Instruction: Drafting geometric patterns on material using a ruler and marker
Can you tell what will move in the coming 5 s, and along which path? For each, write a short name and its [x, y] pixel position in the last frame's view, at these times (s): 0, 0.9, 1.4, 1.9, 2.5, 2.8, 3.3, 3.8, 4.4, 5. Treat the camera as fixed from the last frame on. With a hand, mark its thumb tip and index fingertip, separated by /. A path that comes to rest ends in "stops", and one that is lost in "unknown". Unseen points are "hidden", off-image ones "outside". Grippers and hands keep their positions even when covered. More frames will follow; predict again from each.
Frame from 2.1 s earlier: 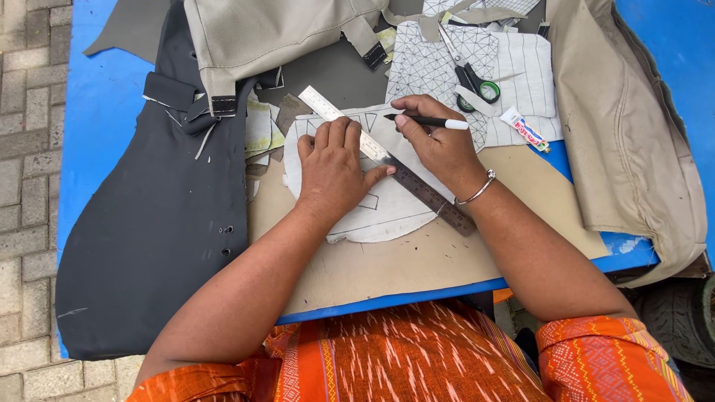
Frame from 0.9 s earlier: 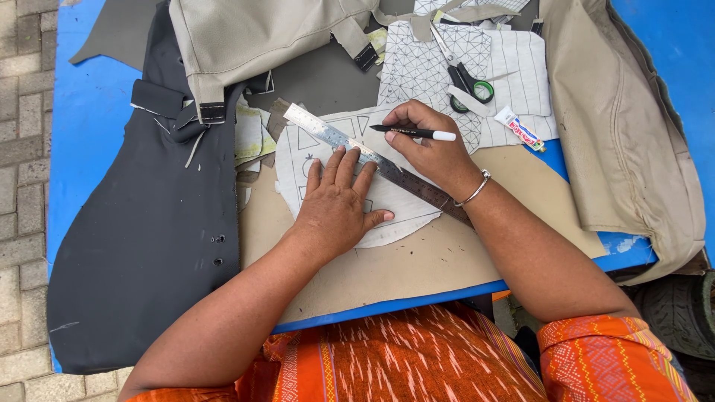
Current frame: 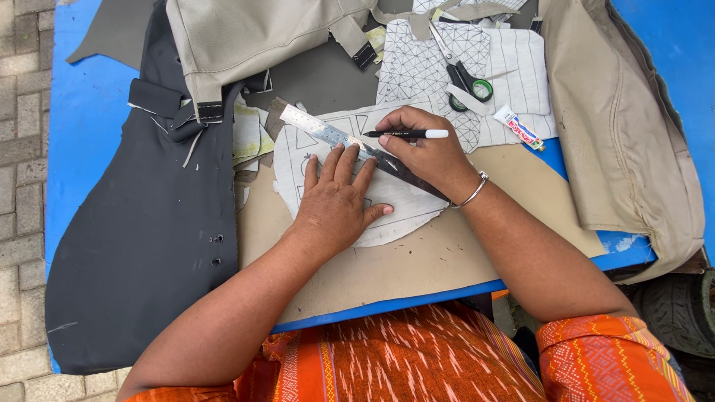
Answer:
metal ruler: [379, 161] [377, 160] [379, 159] [378, 175] [385, 183] [389, 178] [394, 163] [384, 164] stops
black marker with white cap: [406, 134] [401, 140] [415, 139] [420, 130] [418, 149] [402, 175] [410, 149] [402, 146] [407, 127] [406, 127]
left hand: [391, 206]/[373, 162] [393, 203]/[373, 162] [391, 202]/[371, 162] [394, 225]/[373, 180] [407, 234]/[379, 185] [416, 261]/[397, 208] [431, 277]/[409, 213] [426, 255]/[388, 188] stops
right hand: [381, 137]/[380, 127] [380, 143]/[380, 136] [397, 143]/[394, 141] [395, 115]/[385, 113] [401, 152]/[394, 143] [411, 197]/[396, 171] [421, 163]/[399, 146] [411, 152]/[386, 139] [382, 122]/[372, 122] [377, 148]/[374, 140]

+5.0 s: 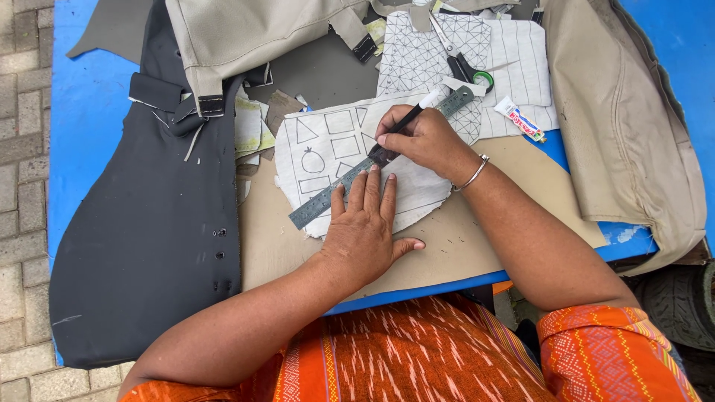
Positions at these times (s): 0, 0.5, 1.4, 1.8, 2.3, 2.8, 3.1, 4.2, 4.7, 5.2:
metal ruler: [382, 156] [383, 156] [385, 154] [385, 155] [385, 151] [400, 98] [368, 148] [362, 166] stops
black marker with white cap: [407, 119] [405, 123] [417, 111] [421, 112] [411, 139] [441, 109] [408, 140] [413, 148] stops
left hand: [426, 247]/[390, 180] [425, 245]/[390, 178] [425, 243]/[390, 179] [421, 232]/[391, 174] [346, 171]/[352, 144] [374, 184]/[351, 142] [367, 157]/[336, 113] [379, 198]/[361, 141] stops
right hand: [378, 140]/[374, 133] [379, 141]/[374, 136] [393, 128]/[391, 126] [395, 114]/[386, 107] [410, 156]/[394, 135] [415, 126]/[411, 100] [383, 139]/[378, 127] [385, 153]/[383, 151] stops

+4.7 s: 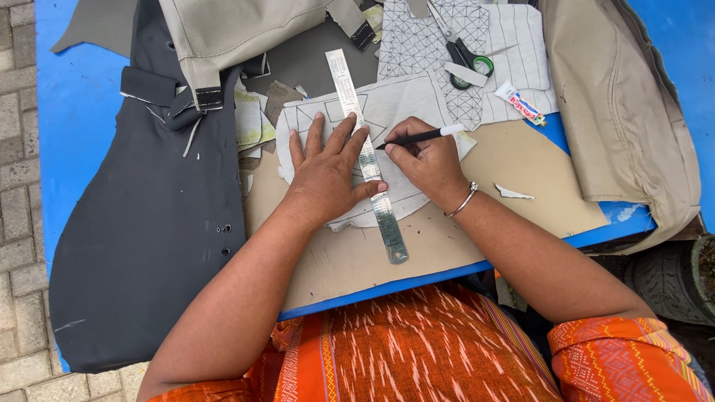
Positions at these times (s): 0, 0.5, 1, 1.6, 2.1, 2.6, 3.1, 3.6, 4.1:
black marker with white cap: [419, 137] [416, 140] [414, 141] [414, 148] [423, 137] [422, 138] [421, 138] [421, 142] [439, 136]
right hand: [389, 143]/[387, 140] [387, 146]/[385, 143] [383, 146]/[383, 144] [386, 155]/[384, 155] [394, 142]/[393, 143] [392, 143]/[391, 143] [392, 141]/[390, 141] [390, 150]/[392, 151] [420, 112]/[405, 92]

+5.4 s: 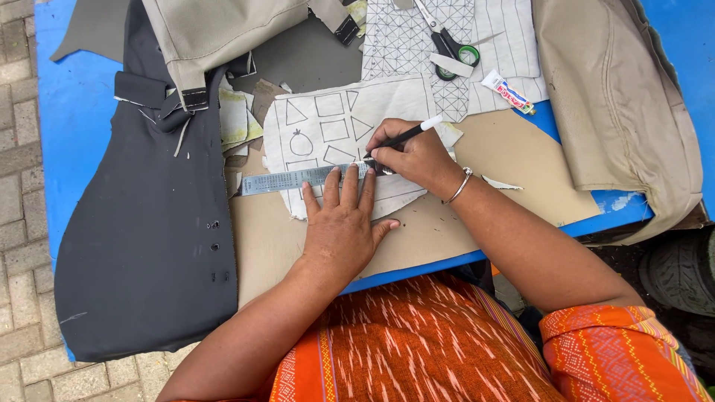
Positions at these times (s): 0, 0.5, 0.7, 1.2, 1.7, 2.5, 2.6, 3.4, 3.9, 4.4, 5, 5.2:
metal ruler: [351, 172] [348, 173] [349, 173] [351, 173] [349, 163] stops
black marker with white cap: [404, 136] [399, 138] [399, 140] [404, 140] [412, 131] [412, 124] [415, 123] [417, 123] [418, 124] [414, 128] [409, 130] [406, 132]
right hand: [374, 151]/[370, 148] [371, 155]/[366, 151] [370, 156]/[366, 153] [377, 154]/[373, 152] [383, 133]/[374, 127] [386, 134]/[383, 128] [387, 134]/[385, 130] [390, 135]/[388, 130] [390, 136]/[388, 131] [387, 139]/[385, 134] [381, 141]/[379, 137] [379, 142]/[378, 138]

